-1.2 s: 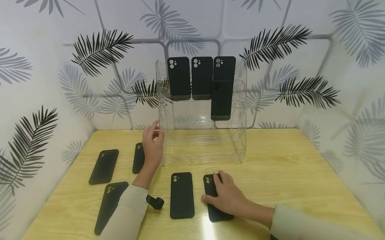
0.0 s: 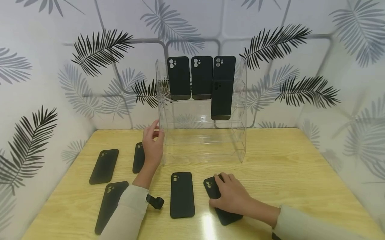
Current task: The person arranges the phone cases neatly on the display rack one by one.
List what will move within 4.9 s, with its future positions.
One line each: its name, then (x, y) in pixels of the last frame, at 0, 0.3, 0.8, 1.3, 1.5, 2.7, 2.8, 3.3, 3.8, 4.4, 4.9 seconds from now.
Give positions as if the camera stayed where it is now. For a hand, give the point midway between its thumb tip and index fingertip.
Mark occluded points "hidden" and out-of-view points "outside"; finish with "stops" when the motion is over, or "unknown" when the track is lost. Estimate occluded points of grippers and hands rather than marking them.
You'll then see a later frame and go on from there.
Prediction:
black phone case: (222, 200) (221, 195) (214, 172) (209, 152) (206, 138) (202, 97) (203, 96) (199, 93) (200, 99) stops
right hand: (212, 182) (211, 177) (208, 157) (205, 138) (203, 126) (200, 87) (200, 87) (197, 85) (196, 91) (198, 93) (199, 94)

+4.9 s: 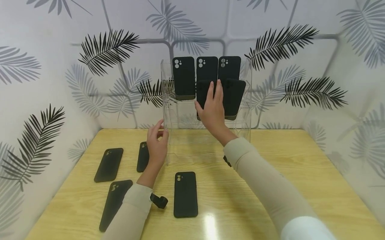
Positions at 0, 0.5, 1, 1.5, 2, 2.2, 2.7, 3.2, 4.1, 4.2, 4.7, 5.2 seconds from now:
black phone case: (186, 195) (186, 195) (186, 195) (186, 195) (186, 195) (186, 195) (188, 193) (190, 193) (190, 162) (190, 156) (187, 123) (186, 103)
right hand: (204, 94) (203, 99) (200, 122) (190, 153) (180, 170) (179, 174) (181, 177) (183, 176) (185, 148) (185, 143) (183, 112) (181, 95)

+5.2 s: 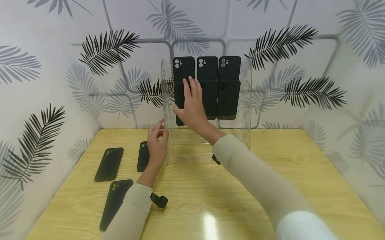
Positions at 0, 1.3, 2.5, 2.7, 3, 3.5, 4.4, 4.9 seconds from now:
right hand: (181, 95) (179, 85) (180, 93) (186, 96) (209, 100) (246, 106) (246, 119) (245, 119)

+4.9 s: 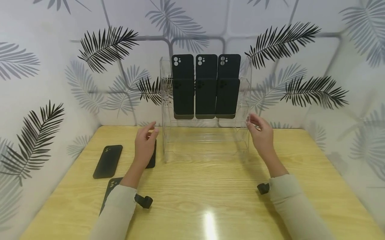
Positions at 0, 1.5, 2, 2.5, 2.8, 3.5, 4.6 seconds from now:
black phone case: (147, 154) (146, 153) (146, 153) (146, 153) (145, 153) (140, 143) (200, 125)
left hand: (161, 125) (158, 146) (159, 141) (158, 139) (157, 138) (151, 126) (208, 108)

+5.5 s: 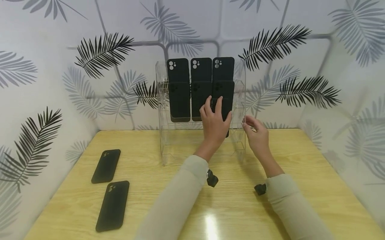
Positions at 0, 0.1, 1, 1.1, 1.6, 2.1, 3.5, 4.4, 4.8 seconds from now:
black phone case: (112, 206) (112, 206) (112, 206) (112, 206) (112, 206) (112, 206) (114, 205) (124, 184) (144, 163)
left hand: (225, 106) (225, 106) (227, 109) (226, 109) (207, 113) (168, 132) (134, 180) (138, 162) (155, 144)

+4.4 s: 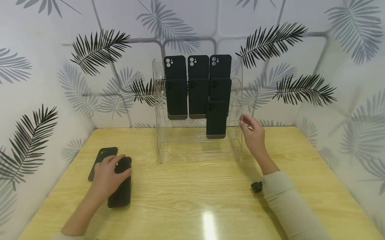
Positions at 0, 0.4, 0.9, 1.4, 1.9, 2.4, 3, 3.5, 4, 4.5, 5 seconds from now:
black phone case: (121, 182) (141, 161) (166, 144) (180, 129) (192, 115) (195, 118) stops
left hand: (135, 159) (152, 142) (175, 127) (189, 113) (198, 101) (203, 106) (205, 108) (206, 108) (202, 109) (172, 112) (139, 131)

